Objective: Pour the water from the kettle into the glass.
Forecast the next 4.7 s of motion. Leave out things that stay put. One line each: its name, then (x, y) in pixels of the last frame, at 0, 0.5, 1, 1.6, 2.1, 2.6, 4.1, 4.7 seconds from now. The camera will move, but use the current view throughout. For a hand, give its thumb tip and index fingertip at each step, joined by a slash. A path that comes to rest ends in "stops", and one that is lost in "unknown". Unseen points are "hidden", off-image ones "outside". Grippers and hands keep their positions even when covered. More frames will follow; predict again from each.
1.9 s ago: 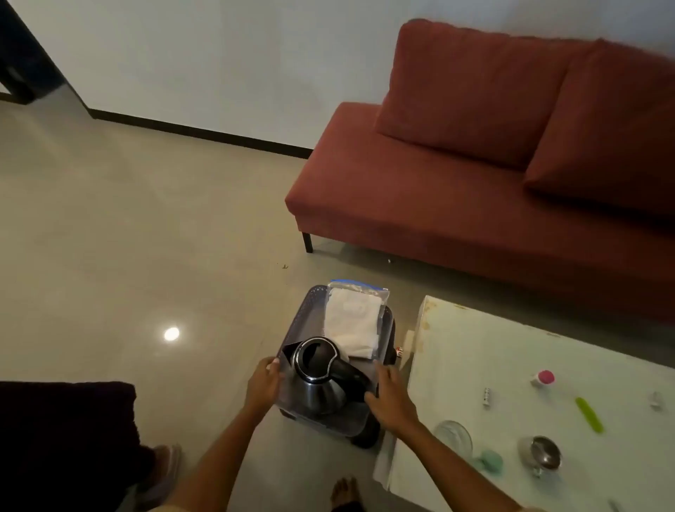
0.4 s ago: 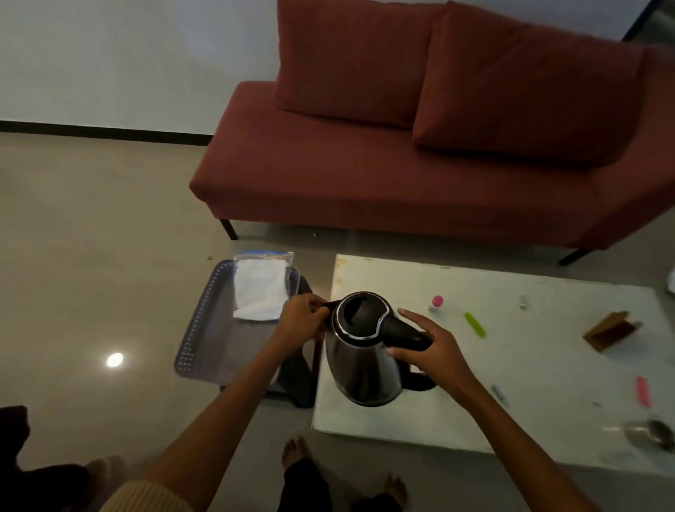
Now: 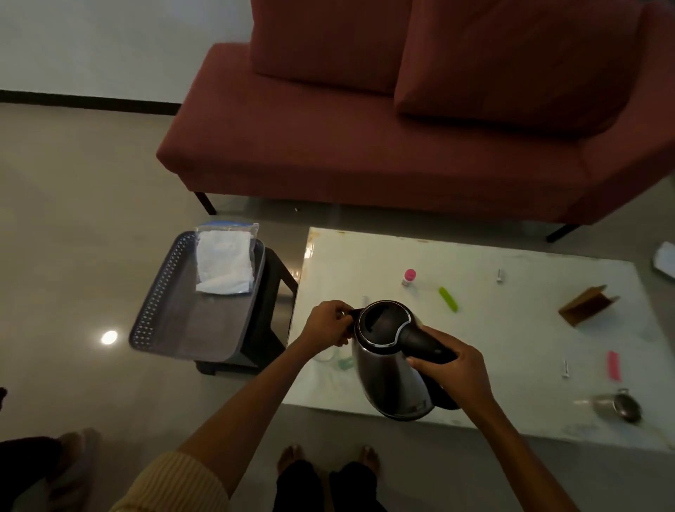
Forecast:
steel kettle with black lid and handle: (394, 361) (376, 373) (363, 376) (358, 374) (359, 378) stops
left hand: (348, 316)/(352, 315) (318, 345)/(311, 321) (328, 358)/(310, 325) stops
right hand: (410, 363)/(415, 329) (382, 376)/(388, 347) (365, 370)/(371, 345) (355, 366)/(362, 339) (353, 364)/(361, 339) stops

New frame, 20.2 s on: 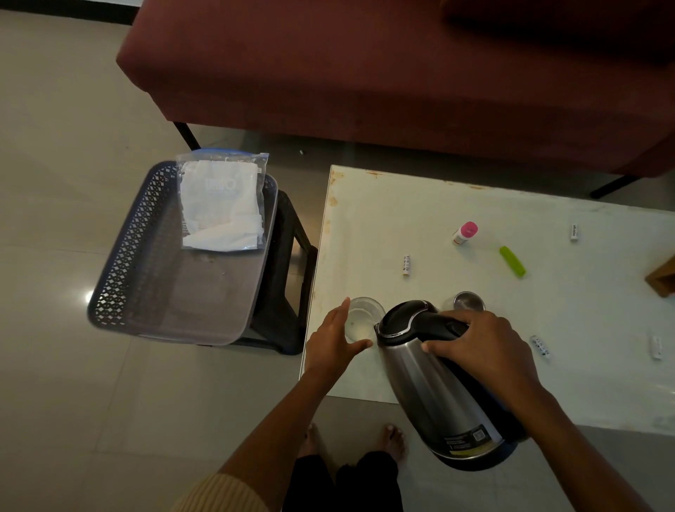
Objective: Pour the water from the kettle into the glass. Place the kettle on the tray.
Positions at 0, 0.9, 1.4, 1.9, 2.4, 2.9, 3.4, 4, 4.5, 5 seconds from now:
steel kettle with black lid and handle: (443, 385) (442, 385) (442, 385) (443, 386) (436, 385) (362, 324) (144, 245) (165, 277) stops
left hand: (373, 340)/(345, 294) (374, 340)/(345, 294) (373, 340)/(345, 294) (372, 340)/(345, 294) (370, 337)/(343, 292) (270, 260)/(274, 259) (32, 203)/(35, 196) (64, 249)/(77, 239) (64, 244)/(75, 234) (72, 236)/(89, 238)
right hand: (421, 343)/(434, 314) (420, 341)/(431, 314) (420, 340)/(432, 313) (421, 343)/(431, 315) (428, 356)/(435, 322) (343, 318)/(358, 265) (124, 248)/(161, 209) (165, 279)/(194, 252) (171, 280)/(191, 252) (163, 248)/(172, 254)

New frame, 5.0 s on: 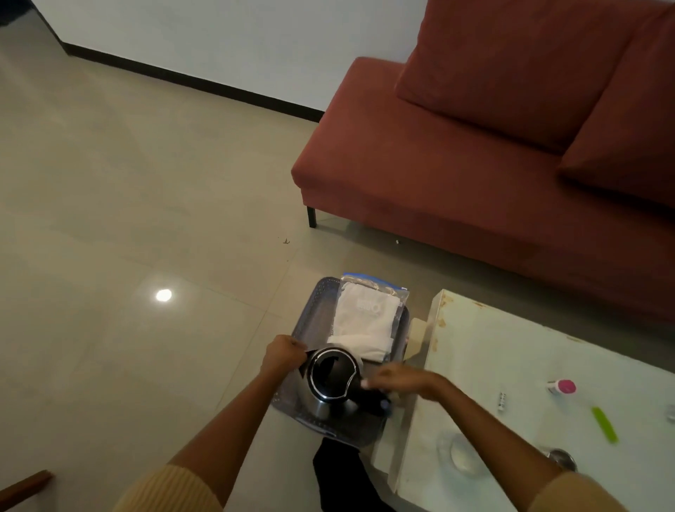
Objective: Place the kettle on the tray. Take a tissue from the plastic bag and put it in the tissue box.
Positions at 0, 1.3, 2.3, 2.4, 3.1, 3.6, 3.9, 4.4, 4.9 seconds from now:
clear blue-zip plastic bag of tissues: (366, 318) (357, 353) outside outside (665, 495) outside outside outside outside
left hand: (301, 356)/(308, 357) (329, 357)/(308, 321) outside outside outside outside outside outside outside
right hand: (361, 384)/(366, 389) (343, 467)/(337, 417) outside outside outside outside outside outside outside

